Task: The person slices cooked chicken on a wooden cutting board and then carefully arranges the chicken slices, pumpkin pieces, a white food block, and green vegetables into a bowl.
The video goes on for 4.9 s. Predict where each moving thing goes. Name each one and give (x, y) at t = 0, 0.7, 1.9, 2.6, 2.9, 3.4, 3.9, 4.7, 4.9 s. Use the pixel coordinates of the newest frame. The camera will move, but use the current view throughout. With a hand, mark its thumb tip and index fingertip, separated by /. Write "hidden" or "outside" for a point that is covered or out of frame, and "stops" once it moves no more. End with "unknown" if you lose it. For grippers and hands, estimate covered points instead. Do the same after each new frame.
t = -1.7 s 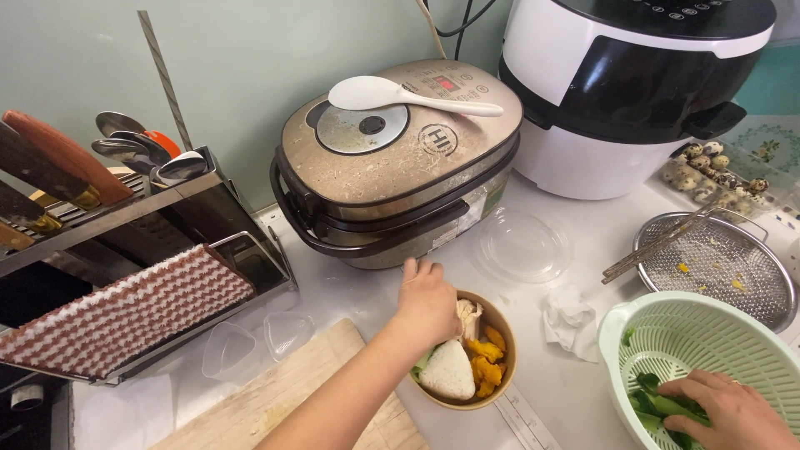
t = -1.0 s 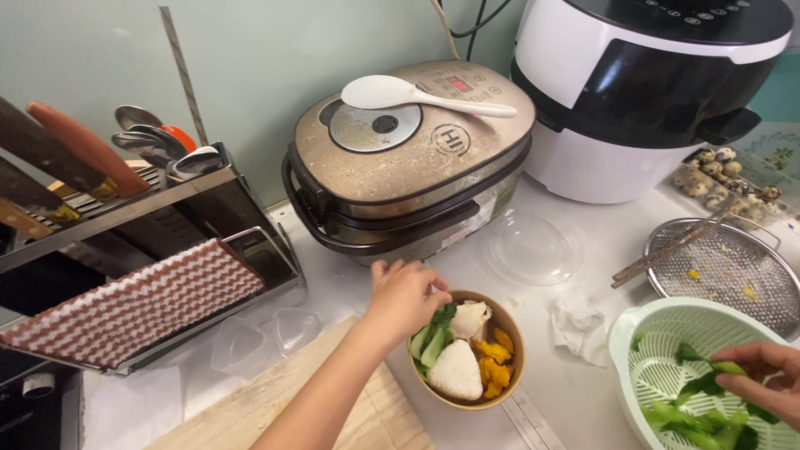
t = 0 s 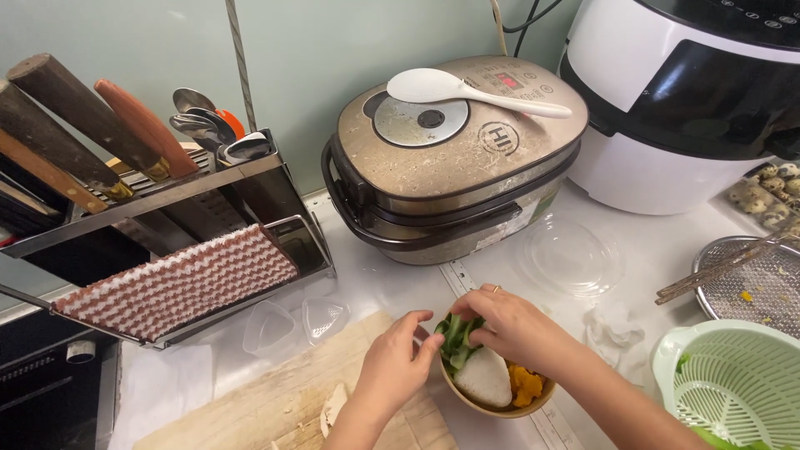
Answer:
bunch of bok choy: (459, 335) (473, 321) (480, 321) (492, 332) (495, 331) (485, 323) (485, 316) (475, 317) (474, 317)
left hand: (438, 339)/(431, 318) (463, 341)/(462, 319) (480, 311)/(483, 308) (489, 336)/(491, 297) (502, 339)/(487, 311) (484, 322)/(473, 304) (478, 337)/(481, 305) (476, 331)/(475, 300) (478, 331)/(475, 299)
right hand: (478, 337)/(457, 316) (497, 303)/(488, 295) (494, 335)/(488, 331) (514, 339)/(508, 324) (530, 347)/(519, 327) (580, 342)/(570, 326) (519, 340)/(535, 324) (494, 331)/(515, 312) (492, 330)/(515, 308)

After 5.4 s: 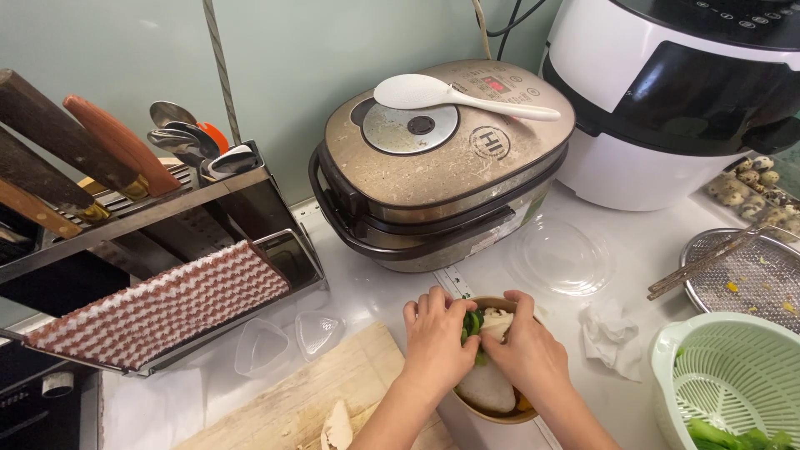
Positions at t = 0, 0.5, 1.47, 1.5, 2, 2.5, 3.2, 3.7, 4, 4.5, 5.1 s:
sliced cooked chicken: (496, 323) (510, 320) (447, 361) (442, 363) (440, 370) (439, 372) (441, 368) (442, 370) (458, 357) (463, 364) (437, 365)
bunch of leafy greens: (738, 439) (738, 439) (738, 439) (738, 439) (738, 439) (738, 439) (738, 439) (738, 439) (738, 439) (738, 439) (715, 432)
left hand: (473, 337)/(470, 307) (478, 334)/(470, 303) (426, 326)/(447, 319) (424, 328)/(443, 321) (418, 337)/(434, 333) (418, 338)/(434, 333) (419, 336)/(436, 334) (419, 336)/(435, 334) (422, 324)/(453, 316) (438, 333)/(458, 319) (407, 336)/(432, 320)
right hand: (491, 336)/(510, 301) (501, 329)/(516, 291) (489, 302)/(488, 309) (499, 304)/(496, 313) (493, 331)/(487, 315) (484, 329)/(479, 318) (490, 332)/(491, 318) (499, 326)/(500, 303) (501, 365)/(501, 330) (553, 323)/(546, 309) outside/(707, 424)

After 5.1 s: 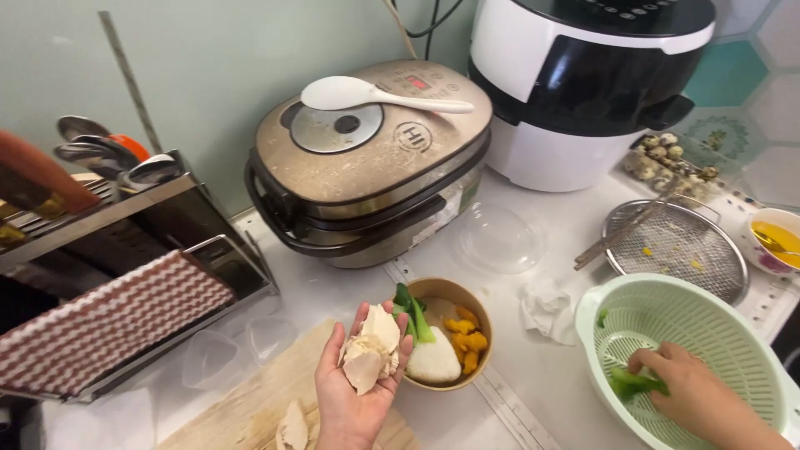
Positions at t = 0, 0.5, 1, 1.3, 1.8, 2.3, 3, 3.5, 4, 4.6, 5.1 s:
sliced cooked chicken: (371, 349) (338, 359) (329, 361) (345, 355) (364, 346) stops
bunch of leafy greens: (638, 381) (623, 301) (397, 304) (398, 306) (403, 303) stops
left hand: (341, 325)/(365, 307) (304, 336)/(330, 316) (297, 339)/(323, 320) (314, 333)/(339, 314) (332, 321)/(357, 306) (337, 320)/(362, 308) (336, 323)/(361, 310) stops
right hand: (659, 397)/(632, 375) (620, 303)/(602, 300) (410, 307)/(397, 308) (423, 303)/(408, 300) (431, 306)/(410, 312) (433, 300)/(421, 302) (427, 299)/(429, 294) (433, 315)/(433, 311) (431, 314)/(428, 315) (432, 316)/(432, 316) (437, 305)/(437, 306)

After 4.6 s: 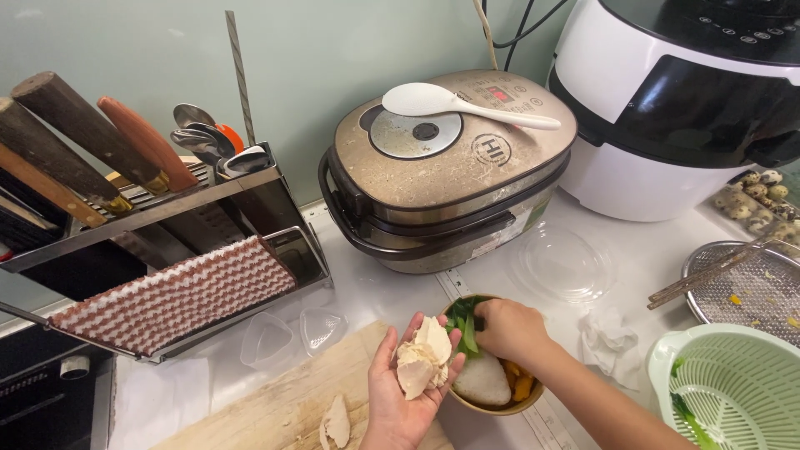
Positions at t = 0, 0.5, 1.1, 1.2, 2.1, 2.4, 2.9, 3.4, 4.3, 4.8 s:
sliced cooked chicken: (424, 356) (423, 357) (422, 357) (428, 355) (393, 361) (399, 359) (408, 356) (407, 362) (426, 354) (437, 353)
small green vegetable piece: (691, 421) (691, 421) (691, 421) (691, 421) (691, 421) (691, 421) (695, 418) (594, 335) (476, 321) hidden
left hand: (395, 327)/(420, 319) (394, 327)/(420, 317) (395, 325)/(419, 316) (402, 322)/(424, 315) (371, 332)/(386, 320) (376, 332)/(392, 318) (385, 328)/(402, 315) (384, 332)/(400, 319) (396, 324)/(420, 311) (406, 321)/(428, 309)
right hand: (489, 335)/(489, 335) (497, 324)/(495, 325) (485, 319)/(496, 321) (467, 324)/(482, 323) (489, 332)/(479, 311) (497, 332)/(474, 312) (685, 413)/(709, 414) (583, 335)/(584, 345) (483, 314)/(482, 309) (439, 373)/(439, 350)

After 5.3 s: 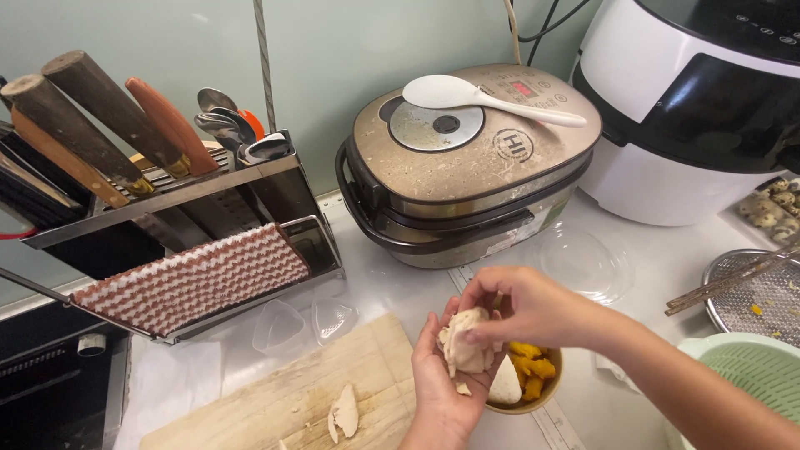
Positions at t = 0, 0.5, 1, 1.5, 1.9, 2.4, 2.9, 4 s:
sliced cooked chicken: (464, 342) (429, 343) (421, 346) (433, 341) (453, 333) (445, 336) (454, 362) (442, 327)
left hand: (437, 313)/(455, 301) (401, 320)/(416, 309) (390, 323)/(407, 311) (401, 318)/(422, 306) (420, 308)/(441, 294) (405, 317)/(436, 299) (413, 317)/(461, 310) (400, 314)/(427, 294)
right hand: (466, 340)/(468, 319) (509, 314)/(508, 302) (506, 328)/(486, 307) (501, 328)/(487, 312) (482, 340)/(479, 329) (515, 314)/(514, 317) (461, 343)/(442, 344) (510, 313)/(496, 307)

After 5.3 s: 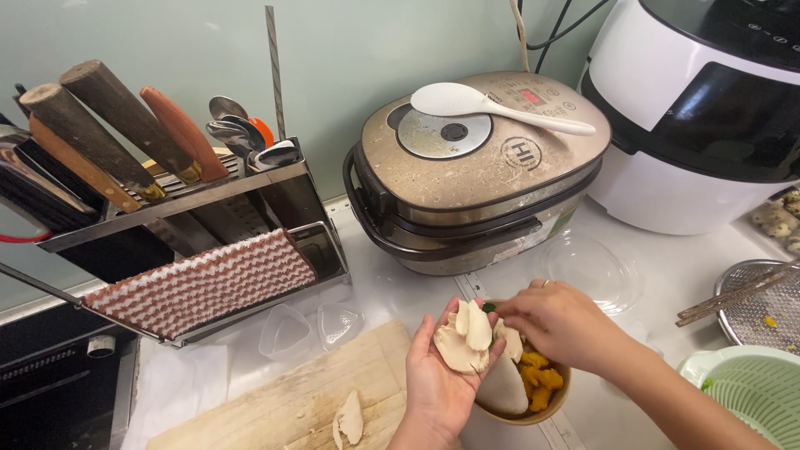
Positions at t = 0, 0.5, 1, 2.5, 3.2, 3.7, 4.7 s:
sliced cooked chicken: (464, 337) (481, 348) (461, 338) (463, 332) (474, 334) (467, 331) (520, 333)
left hand: (430, 315)/(458, 301) (459, 311)/(487, 307) (457, 322)/(463, 305) (463, 329)/(474, 313) (473, 329)/(482, 314) (467, 325)/(475, 305) (513, 327)/(511, 322)
right hand: (509, 319)/(494, 316) (507, 348)/(488, 329) (523, 311)/(524, 301) (531, 331)/(541, 325) (553, 343)/(564, 348) (556, 341)/(560, 348) (527, 323)/(522, 319)

